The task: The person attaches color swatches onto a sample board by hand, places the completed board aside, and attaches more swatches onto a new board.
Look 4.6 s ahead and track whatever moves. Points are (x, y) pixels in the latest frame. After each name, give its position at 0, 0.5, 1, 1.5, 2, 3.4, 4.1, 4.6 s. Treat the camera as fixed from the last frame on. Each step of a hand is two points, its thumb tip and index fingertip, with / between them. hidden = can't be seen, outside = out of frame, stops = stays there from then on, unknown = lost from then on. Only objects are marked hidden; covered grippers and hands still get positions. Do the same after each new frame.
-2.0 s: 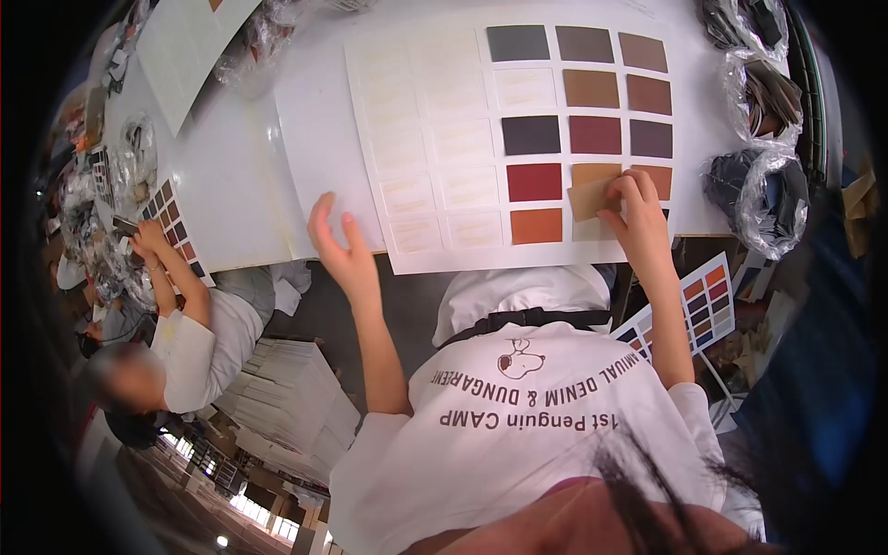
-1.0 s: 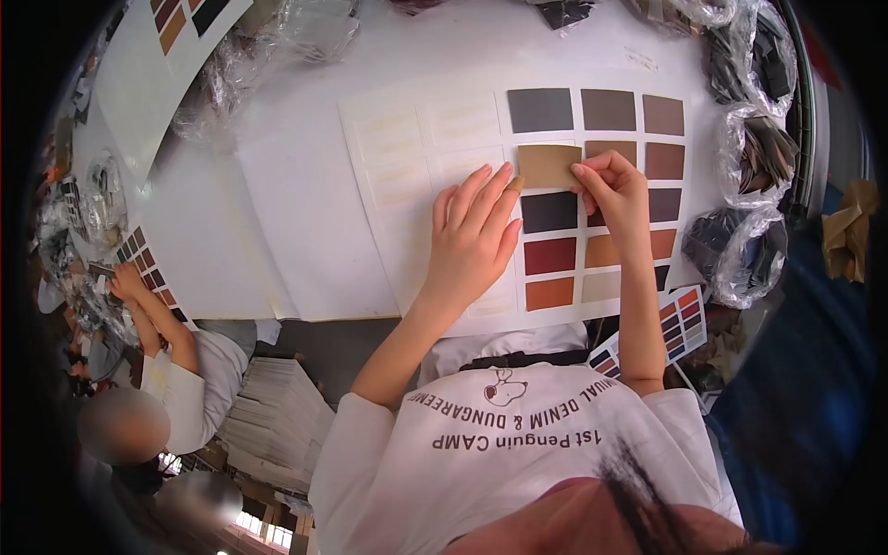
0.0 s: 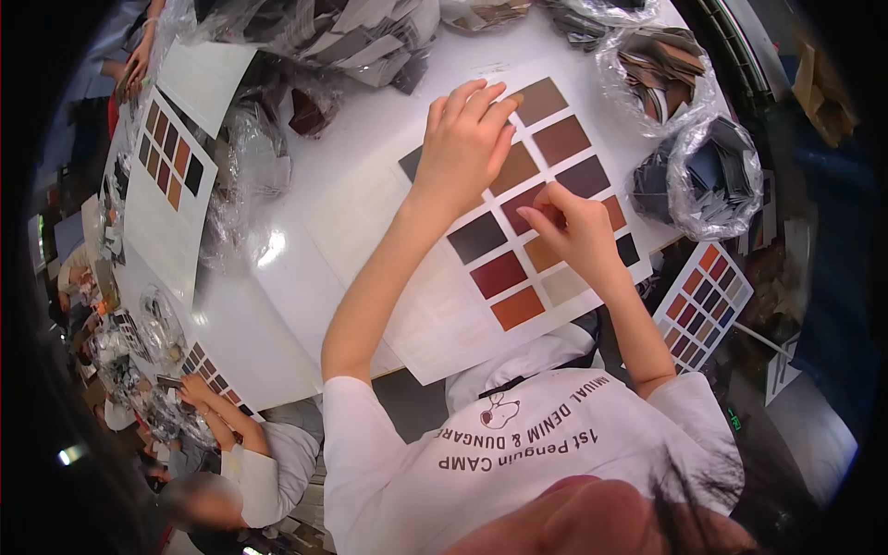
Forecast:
blue swatch: hidden hidden hidden hidden hidden (381, 246) (376, 197) (375, 195)
brown swatch: hidden hidden hidden (687, 102) (457, 302) (391, 280) (382, 241) (386, 236)
left hand: (509, 131)/(511, 106) (657, 89)/(655, 80) (678, 110)/(668, 96) (680, 110)/(678, 100) (442, 318)/(443, 309) (375, 280)/(371, 276) (361, 242)/(364, 245) (364, 237)/(366, 241)
right hand: (524, 213)/(544, 212) (623, 252)/(633, 252) (624, 255)/(633, 254) (733, 171)/(736, 169) (717, 142)/(721, 141) (387, 233)/(394, 233) (387, 182)/(398, 184) (384, 181)/(397, 182)

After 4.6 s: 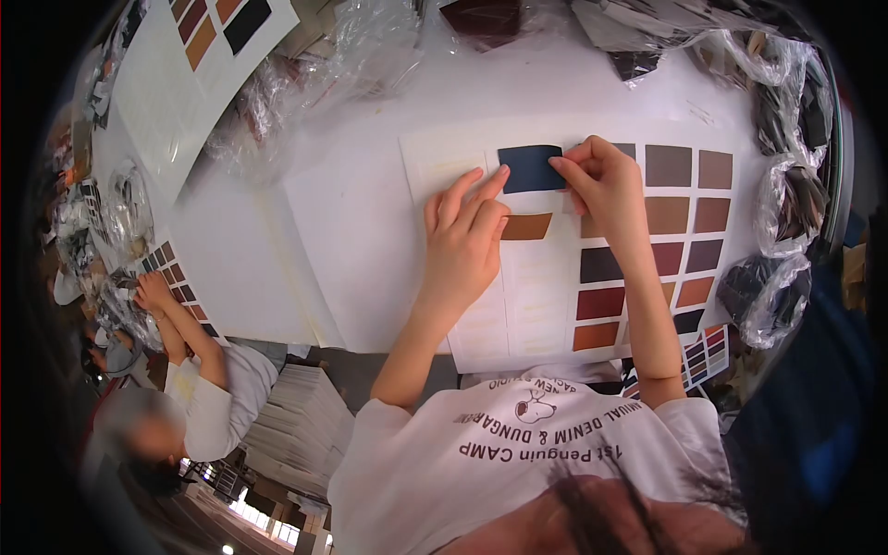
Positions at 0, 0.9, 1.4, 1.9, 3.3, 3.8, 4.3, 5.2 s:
white swatch sample board: (574, 254) (574, 254) (574, 254) (574, 254) (379, 271) (272, 320) stops
white swatch sample board: (178, 83) (178, 83) (178, 83) (178, 83) (178, 83) (178, 83) (157, 52) (559, 238)
blue swatch: (531, 168) (215, 276) stops
brown swatch: (526, 226) (540, 207) (536, 204) (527, 202) (228, 302) stops
left hand: (499, 215)/(498, 220) (473, 255)/(475, 240) (506, 269)/(510, 243) (512, 270)/(515, 237) (352, 344)/(312, 340) (257, 230)/(263, 194) (142, 125)/(151, 122) (552, 413)/(558, 400)
right hand: (555, 160)/(569, 171) (561, 226)/(577, 238) (557, 218)/(569, 226) (556, 219)/(571, 229) (513, 336)/(527, 286) (548, 310)/(544, 296) (559, 318)/(556, 316) (711, 310)/(703, 286)

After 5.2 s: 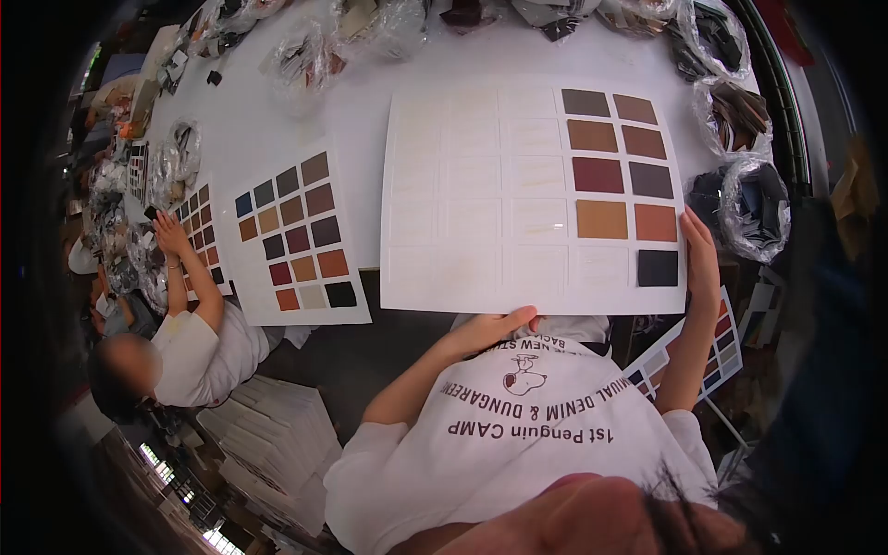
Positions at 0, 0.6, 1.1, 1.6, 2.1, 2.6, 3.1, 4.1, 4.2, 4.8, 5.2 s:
white swatch sample board: (536, 187) (540, 169) (527, 163) stops
light beige swatch: hidden hidden hidden hidden outside (454, 66) (624, 180) (548, 170) (545, 175) (558, 185) (597, 203)
rust orange swatch: hidden hidden hidden hidden hidden (298, 70) (299, 59) (310, 64) (307, 76) (298, 78) (359, 135)
left hand: (532, 320)/(540, 316) (361, 161)/(373, 150) (313, 73)/(309, 62) (310, 78)/(306, 70) (306, 73)/(304, 69) (290, 71)/(281, 80) (299, 72)/(290, 63) (321, 74)/(307, 71) (316, 76)/(303, 74) (304, 64)/(285, 68) (336, 133)/(330, 120)
right hand: (683, 215)/(672, 203) (671, 181)/(676, 160) (401, 44)/(385, 31) (363, 24)/(361, 26) (355, 17)/(354, 16) (477, 95)/(478, 78) (638, 195)/(647, 169) (577, 182)/(573, 166) (577, 185)/(572, 169) (586, 190)/(582, 176) (617, 197)/(614, 190)

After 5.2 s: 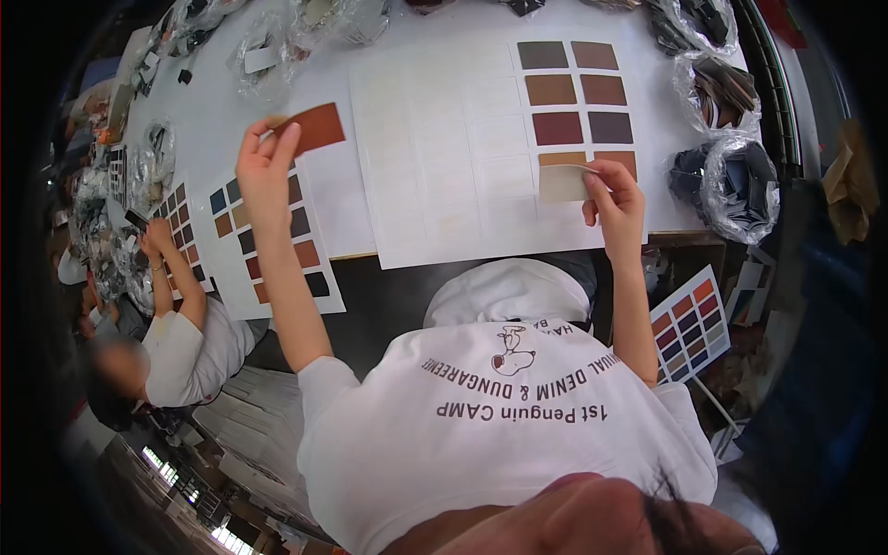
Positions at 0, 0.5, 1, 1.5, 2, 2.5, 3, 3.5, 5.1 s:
light beige swatch: (563, 183) (581, 197) (567, 210) (567, 210) (560, 205) stops
rust orange swatch: (314, 128) (513, 274) (553, 260) (555, 254) (518, 242) (514, 215) stops
left hand: (290, 127)/(286, 115) (490, 267)/(486, 267) (536, 252)/(535, 246) (541, 247)/(536, 245) (499, 236)/(505, 221) (480, 246)/(481, 224) (492, 253)/(495, 224) (395, 71)/(398, 62) outside
right hand: (588, 177)/(585, 169) (598, 197)/(606, 205) (586, 208)/(593, 217) (583, 208)/(592, 216) (542, 237)/(545, 219) (530, 212)/(540, 219) (527, 210)/(538, 219) (522, 162)/(547, 170) outside

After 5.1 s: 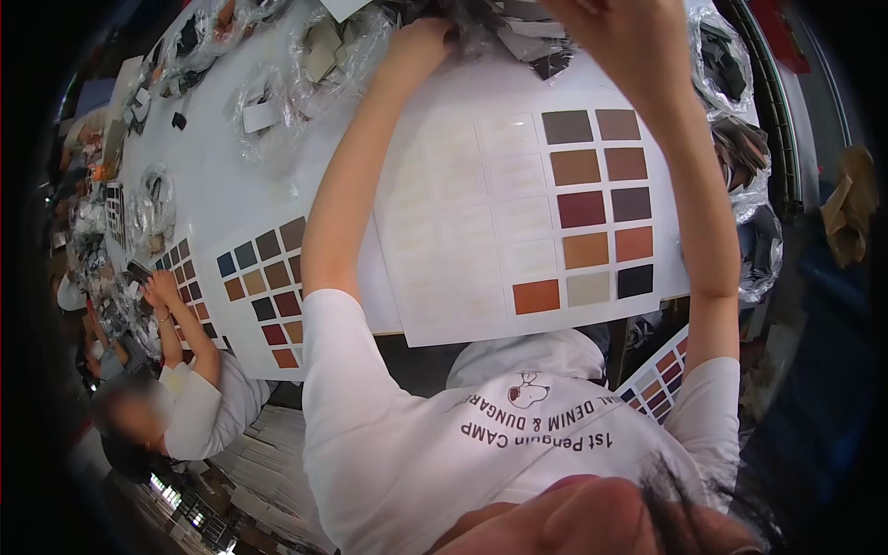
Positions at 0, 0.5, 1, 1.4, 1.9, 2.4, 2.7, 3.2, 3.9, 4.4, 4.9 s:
black swatch: hidden hidden hidden (593, 157) (539, 216) (524, 214) stops
dark red swatch: hidden hidden (444, 33) (446, 44) (467, 164) (521, 270) (520, 260) (520, 259) (529, 256) stops

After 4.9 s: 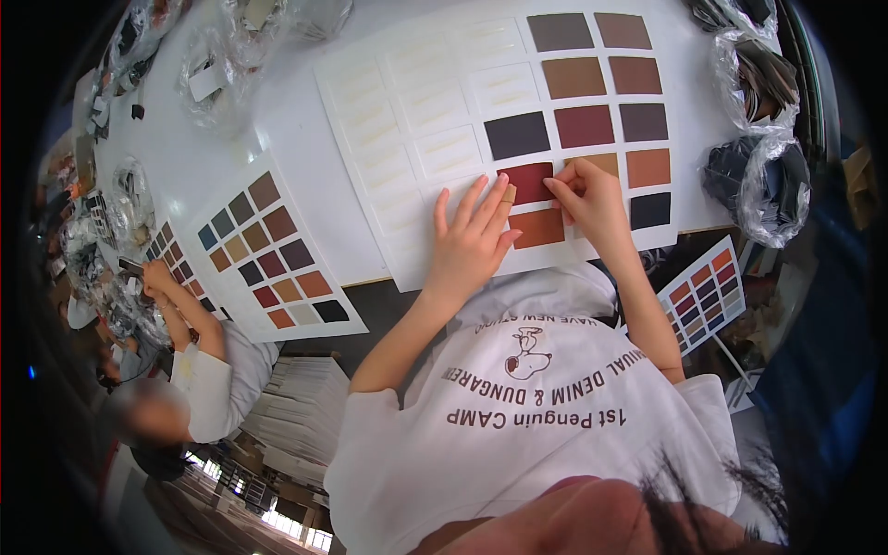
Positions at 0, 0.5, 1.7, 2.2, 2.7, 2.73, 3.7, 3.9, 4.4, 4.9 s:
tan swatch: hidden hidden hidden outside (615, 221) (615, 225) (483, 86) (487, 86) (489, 87) (496, 97)
dark gray swatch: hidden hidden hidden hidden outside outside (480, 33) stops
left hand: (514, 234)/(513, 191) (575, 167)/(575, 143) outside outside (603, 207)/(597, 198) (603, 213)/(597, 204) (461, 82)/(450, 88) (465, 84)/(454, 89) (468, 86)/(458, 88) (471, 96)/(464, 96)
right hand: (549, 180)/(560, 190) (601, 168)/(616, 179) (720, 130)/(732, 140) outside outside outside (510, 30)/(521, 38) (511, 30)/(521, 39) (511, 30)/(521, 39) (517, 52)/(539, 58)

